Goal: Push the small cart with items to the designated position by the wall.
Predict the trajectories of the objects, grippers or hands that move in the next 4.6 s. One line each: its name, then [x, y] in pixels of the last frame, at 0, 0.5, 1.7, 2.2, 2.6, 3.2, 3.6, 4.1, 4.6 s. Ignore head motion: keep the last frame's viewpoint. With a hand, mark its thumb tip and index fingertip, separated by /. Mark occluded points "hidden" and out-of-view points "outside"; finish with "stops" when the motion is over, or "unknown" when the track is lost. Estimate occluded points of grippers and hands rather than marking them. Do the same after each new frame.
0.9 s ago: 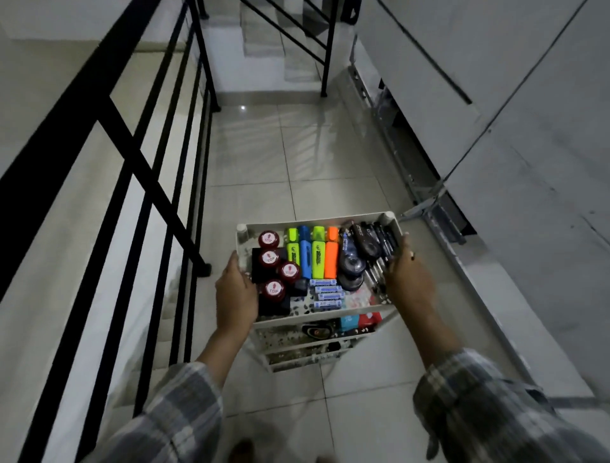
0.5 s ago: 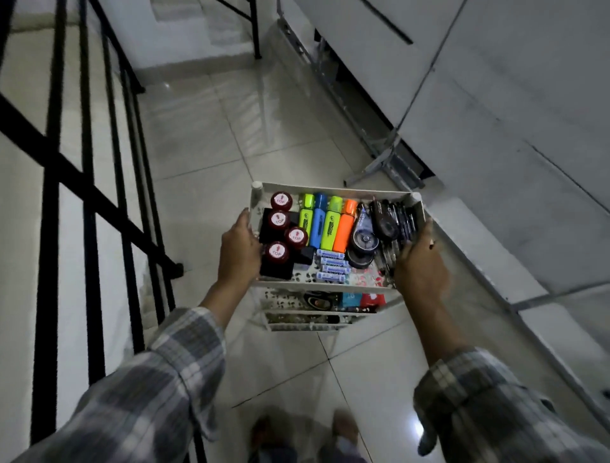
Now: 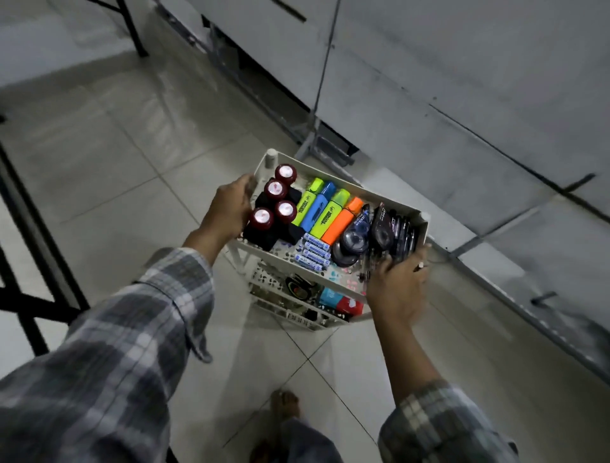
white tiered cart with stationery: [326, 239] [322, 212] [350, 185] [381, 168] [389, 156] [398, 144] [411, 143] [421, 128] [423, 120]
left hand: [261, 185]/[263, 179] [263, 156]/[269, 159] [287, 157]/[294, 146] [345, 119]/[356, 112] [355, 110]/[366, 102] [363, 99]/[365, 103] [368, 100]/[373, 97] [390, 82]/[396, 75] [398, 73]/[405, 68]
right hand: [392, 257]/[431, 246] [389, 234]/[423, 227] [423, 183]/[446, 170] [438, 190]/[476, 193] [442, 180]/[480, 185] [474, 142]/[497, 149] [481, 141]/[503, 142] [467, 147]/[501, 148] [467, 137]/[498, 141]

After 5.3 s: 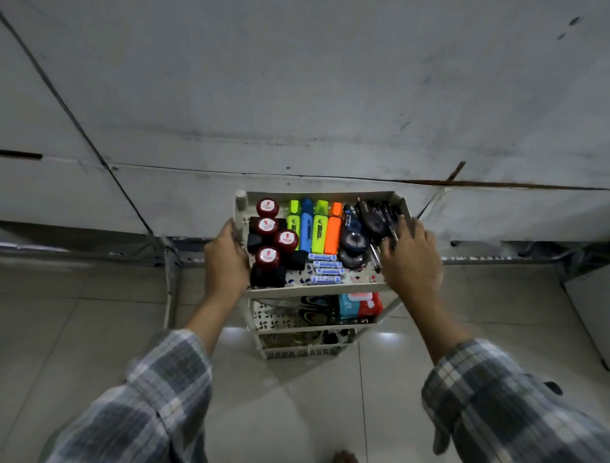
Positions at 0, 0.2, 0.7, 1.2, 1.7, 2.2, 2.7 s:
white tiered cart with stationery: [319, 260] [322, 249] [323, 227] [318, 207] [299, 189] [295, 177] [312, 175]
left hand: [244, 235]/[246, 221] [244, 238]/[247, 221] [252, 229]/[247, 210] [252, 184]/[250, 167] [238, 157]/[238, 146] [238, 158]/[239, 152] [255, 147]/[256, 141]
right hand: [386, 237]/[403, 217] [387, 217]/[399, 194] [381, 187]/[387, 165] [372, 195]/[389, 184] [351, 178]/[368, 167] [351, 148]/[362, 135] [366, 153]/[378, 144]

